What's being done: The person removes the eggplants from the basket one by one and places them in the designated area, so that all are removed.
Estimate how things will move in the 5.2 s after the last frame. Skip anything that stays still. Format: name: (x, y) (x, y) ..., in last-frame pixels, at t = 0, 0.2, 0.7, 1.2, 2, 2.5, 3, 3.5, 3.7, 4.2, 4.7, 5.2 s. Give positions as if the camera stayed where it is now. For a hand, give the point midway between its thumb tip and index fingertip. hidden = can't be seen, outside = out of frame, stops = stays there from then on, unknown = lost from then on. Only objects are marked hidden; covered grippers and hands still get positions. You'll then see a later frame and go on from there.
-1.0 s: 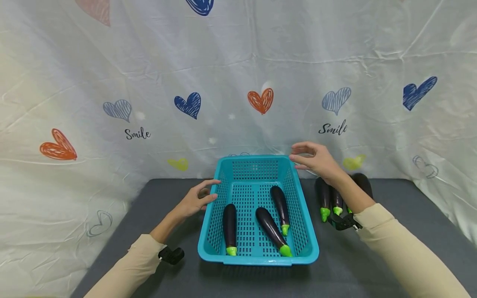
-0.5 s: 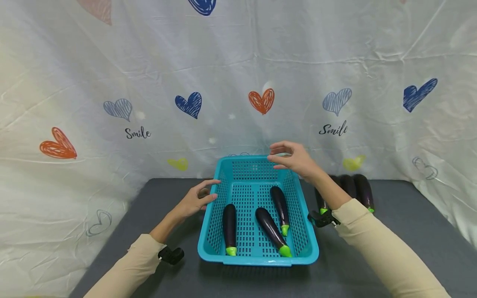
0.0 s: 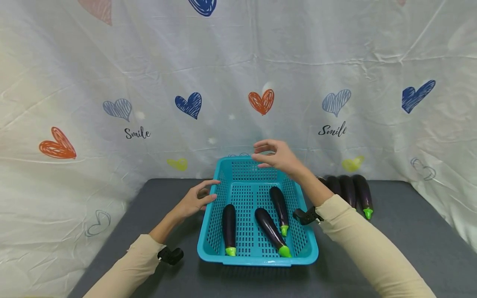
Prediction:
purple eggplant with green stem: (230, 228) (230, 228) (230, 228) (230, 228) (230, 228) (230, 228) (229, 228) (228, 226) (228, 225) (227, 223) (232, 213) (233, 203)
right hand: (252, 153) (246, 155) (234, 166) (227, 180) (225, 200) (224, 205) (225, 208) (226, 204) (226, 203) (226, 200) (228, 190) (230, 180)

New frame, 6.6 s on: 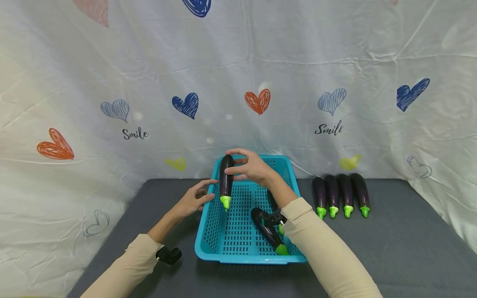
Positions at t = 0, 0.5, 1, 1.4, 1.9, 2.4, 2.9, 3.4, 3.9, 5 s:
purple eggplant with green stem: (226, 181) (233, 175) (246, 173) (257, 172) (276, 174) (296, 176) (315, 181) (339, 187) (362, 193) (379, 193)
right hand: (225, 161) (232, 155) (243, 154) (255, 152) (274, 153) (293, 158) (315, 162) (339, 168) (363, 175) (377, 177)

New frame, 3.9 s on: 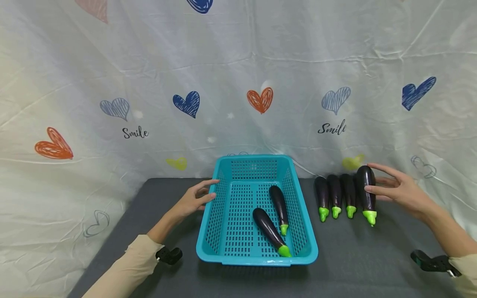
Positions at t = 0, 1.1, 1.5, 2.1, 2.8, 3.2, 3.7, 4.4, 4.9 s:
purple eggplant with green stem: (367, 195) (383, 194) (382, 193) (381, 194) (376, 192) stops
right hand: (367, 175) (380, 177) (378, 177) (375, 178) (372, 181) (379, 175) (369, 166) (338, 160) (316, 154)

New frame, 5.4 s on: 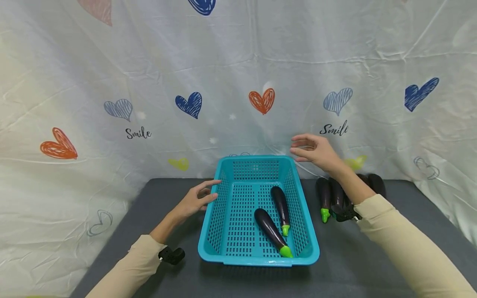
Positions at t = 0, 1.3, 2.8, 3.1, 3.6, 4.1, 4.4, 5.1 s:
right hand: (291, 146) (250, 161) (252, 174) (254, 174) (254, 178) (250, 176) (246, 176) (251, 179)

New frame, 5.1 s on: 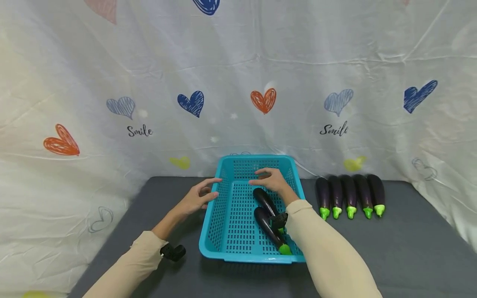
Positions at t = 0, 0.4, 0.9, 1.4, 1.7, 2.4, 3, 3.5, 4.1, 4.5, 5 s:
purple eggplant with green stem: (268, 205) (270, 207) (265, 206) (262, 202) (262, 201) (257, 195) (258, 176) (266, 169) (288, 166) (304, 168) (327, 176)
right hand: (251, 178) (250, 189) (247, 188) (246, 183) (245, 189) (246, 181) (253, 163) (262, 156) (287, 151) (304, 153) (328, 159)

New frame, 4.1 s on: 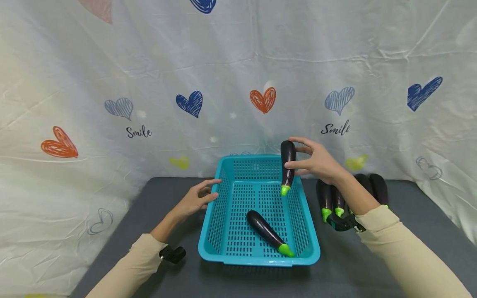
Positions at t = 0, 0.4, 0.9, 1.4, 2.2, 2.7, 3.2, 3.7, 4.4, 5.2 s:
purple eggplant with green stem: (288, 167) (303, 169) (327, 178) (359, 183) (398, 195) (405, 197) (403, 197) (396, 197) stops
right hand: (287, 151) (304, 153) (329, 159) (362, 165) (399, 177) (404, 179) (402, 184) (397, 187) (399, 185) (354, 167)

